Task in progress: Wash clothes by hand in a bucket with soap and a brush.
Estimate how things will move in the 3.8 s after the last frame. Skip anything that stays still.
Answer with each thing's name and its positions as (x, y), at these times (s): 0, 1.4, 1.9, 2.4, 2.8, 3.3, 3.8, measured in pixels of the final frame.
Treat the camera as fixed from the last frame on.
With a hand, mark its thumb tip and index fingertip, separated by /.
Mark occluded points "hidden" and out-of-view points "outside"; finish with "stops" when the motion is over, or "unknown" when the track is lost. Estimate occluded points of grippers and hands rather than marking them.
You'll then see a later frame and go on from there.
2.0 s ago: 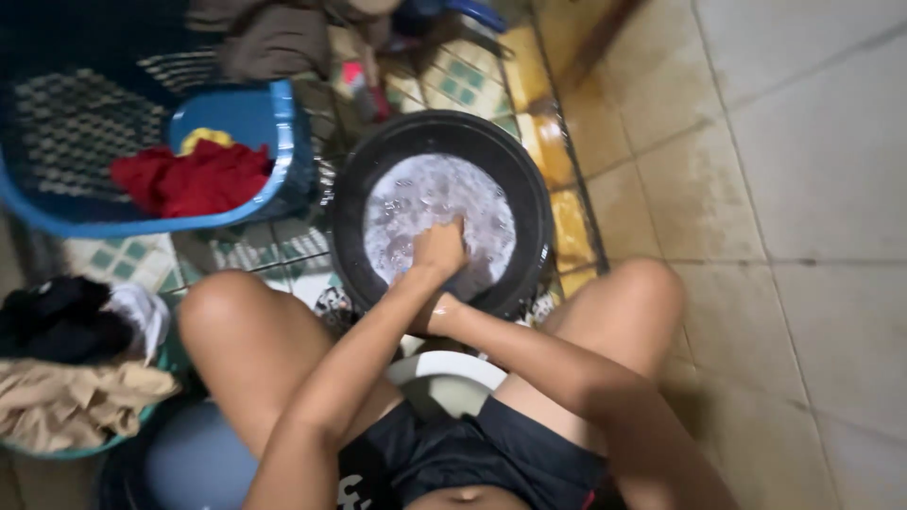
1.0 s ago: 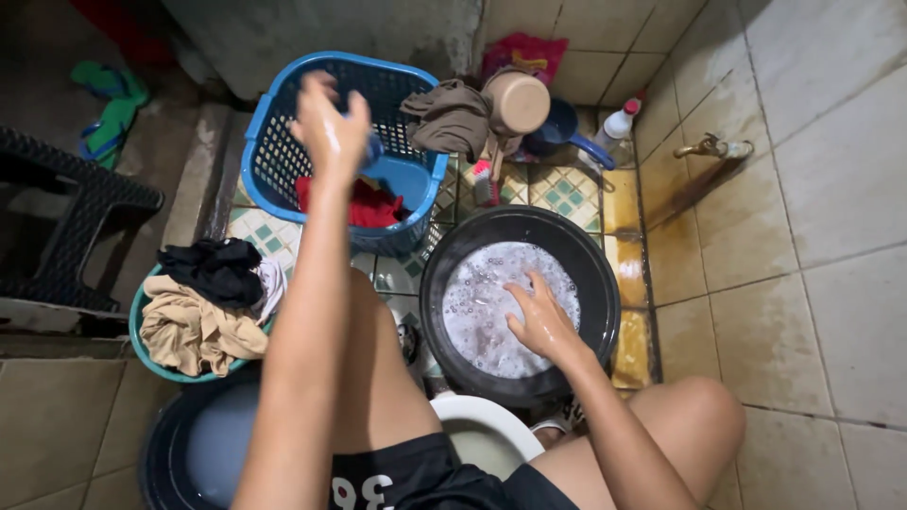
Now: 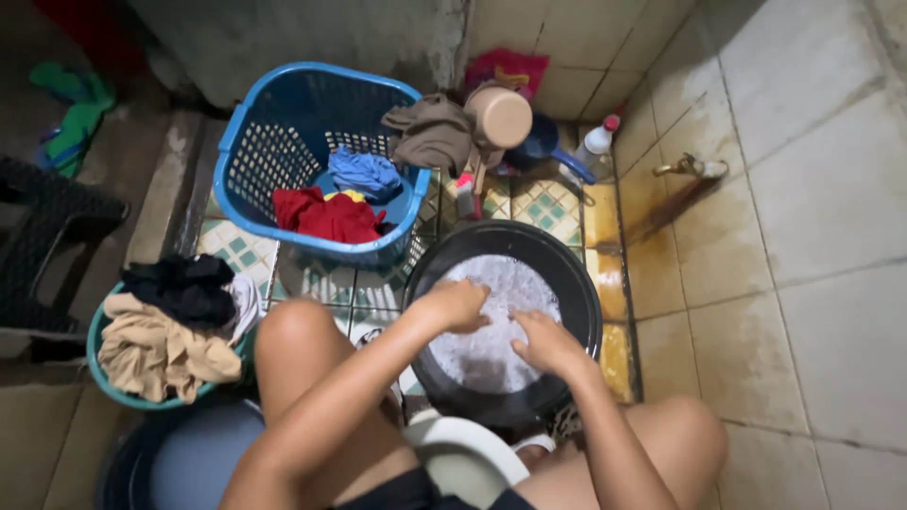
light grey shirt: hidden hidden hidden hidden hidden outside (129, 296)
left hand: (490, 320)/(480, 296) (380, 242)/(376, 234) outside unknown

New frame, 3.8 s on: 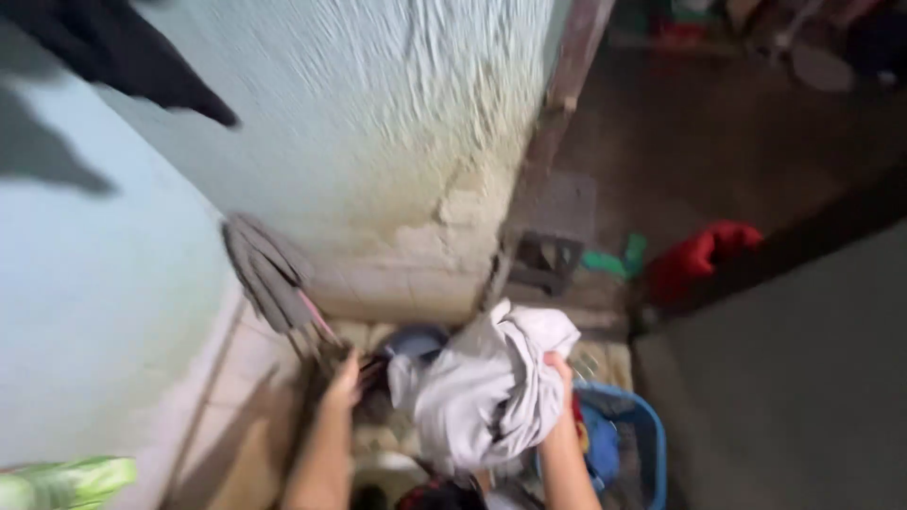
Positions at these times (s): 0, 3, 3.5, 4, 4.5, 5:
light grey shirt: (485, 385) hidden hidden hidden outside outside
left hand: (403, 408)/(409, 399) outside outside (496, 269)/(503, 286) (581, 498)/(565, 502) outside

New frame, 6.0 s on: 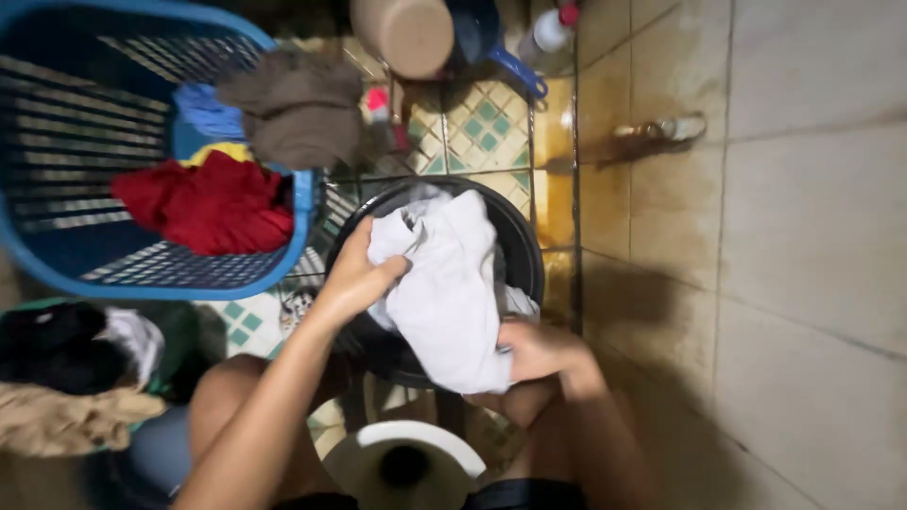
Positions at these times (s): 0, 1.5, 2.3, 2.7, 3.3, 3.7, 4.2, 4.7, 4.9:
light grey shirt: (446, 290) (485, 127) (445, 205) (454, 211) (451, 223) (455, 213) (438, 206) (448, 178) (455, 174)
left hand: (400, 267)/(383, 231) (429, 83)/(412, 60) (418, 219)/(414, 199) (448, 249)/(439, 206) (453, 246)/(436, 221) (441, 234)/(438, 210) (420, 221)/(421, 217) (444, 175)/(439, 133) (428, 175)/(427, 136)
right hand: (484, 384)/(470, 352) (672, 73)/(696, 69) (481, 240)/(480, 232) (468, 225)/(480, 195) (459, 214)/(470, 189) (461, 221)/(476, 199) (458, 199)/(458, 195) (446, 132)/(451, 130) (479, 135)/(479, 129)

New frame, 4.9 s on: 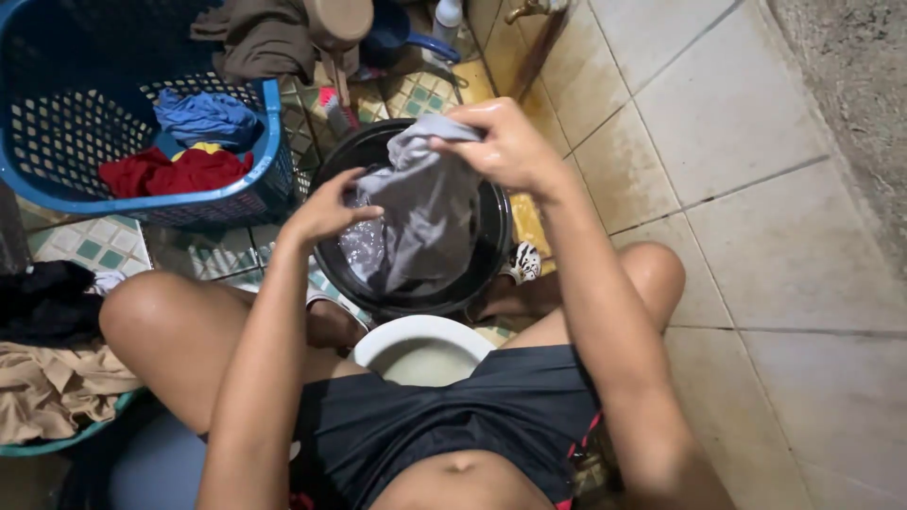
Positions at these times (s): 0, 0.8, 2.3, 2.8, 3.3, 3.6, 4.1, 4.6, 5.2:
light grey shirt: (418, 205) (468, 187) (423, 232) (408, 204) (437, 198) (420, 199) (441, 187) (441, 217) (427, 206)
left hand: (383, 213)/(368, 164) (452, 194)/(444, 184) (430, 210)/(429, 210) (433, 201)/(421, 177) (398, 194)/(396, 184) (403, 170)/(387, 163) (442, 236)/(436, 180) (439, 207)/(438, 204) (411, 205)/(405, 196)
right hand: (440, 145)/(437, 135) (545, 113)/(522, 107) (461, 223)/(460, 219) (434, 261)/(418, 255) (420, 268)/(406, 242) (432, 275)/(429, 262) (495, 203)/(487, 198) (502, 196)/(501, 186) (404, 273)/(390, 257)

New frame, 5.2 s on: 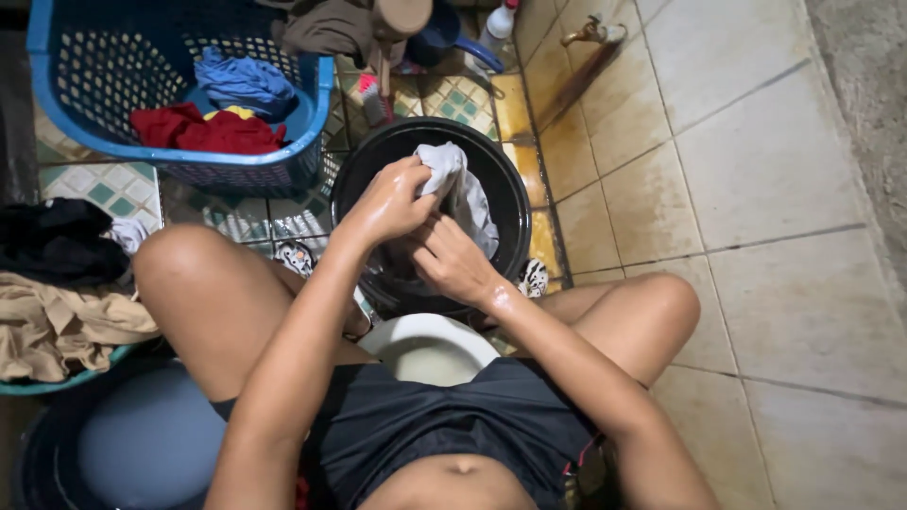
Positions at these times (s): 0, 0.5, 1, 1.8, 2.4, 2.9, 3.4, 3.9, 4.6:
left hand: (434, 196)/(428, 186) (445, 211)/(443, 202) (441, 197)/(436, 185) (449, 247)/(457, 220) (447, 174)/(436, 174) (442, 193)/(425, 190) (455, 236)/(454, 226) (460, 232)/(454, 224) (439, 186)/(430, 151)
right hand: (418, 263)/(407, 245) (397, 262)/(385, 231) (435, 270)/(438, 251) (526, 209)/(520, 198) (500, 189)/(505, 155) (404, 266)/(411, 259) (390, 264)/(376, 235) (396, 282)/(392, 262) (468, 242)/(456, 217)

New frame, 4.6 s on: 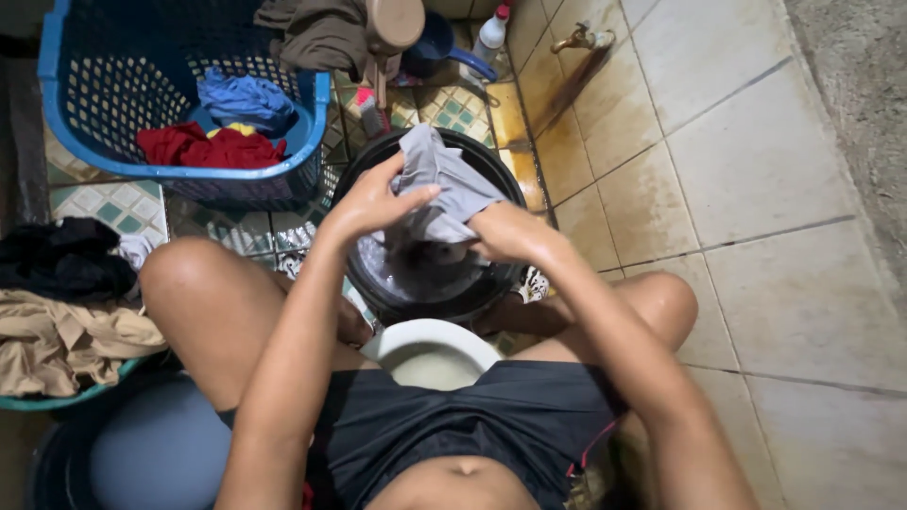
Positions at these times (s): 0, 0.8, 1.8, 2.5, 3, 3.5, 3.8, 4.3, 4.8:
light grey shirt: (442, 198) (457, 142) (403, 229) (401, 243) (399, 240) (408, 224) (408, 245) (412, 228) (407, 227)
black wash basin: (429, 227) (429, 227) (429, 227) (398, 224) (396, 230) (409, 222) (410, 212) stops
metal tap handle: (581, 34) (581, 34) (581, 34) (581, 34) (581, 34) (581, 34) (581, 34) (545, 91) (546, 96)
left hand: (435, 191)/(424, 159) (515, 14)/(495, 33) (414, 254)/(402, 211) (407, 232)/(392, 214) (407, 231)/(388, 218) (412, 265)/(394, 205) (389, 254)/(382, 217) (393, 223)/(391, 194) (385, 221)/(387, 195)
right hand: (470, 244)/(457, 221) (638, 27)/(635, 22) (412, 253)/(417, 216) (407, 221)/(409, 207) (434, 218)/(421, 195) (437, 195)/(442, 191) (495, 97)/(525, 88) (528, 74)/(537, 72) (528, 80)/(536, 68)

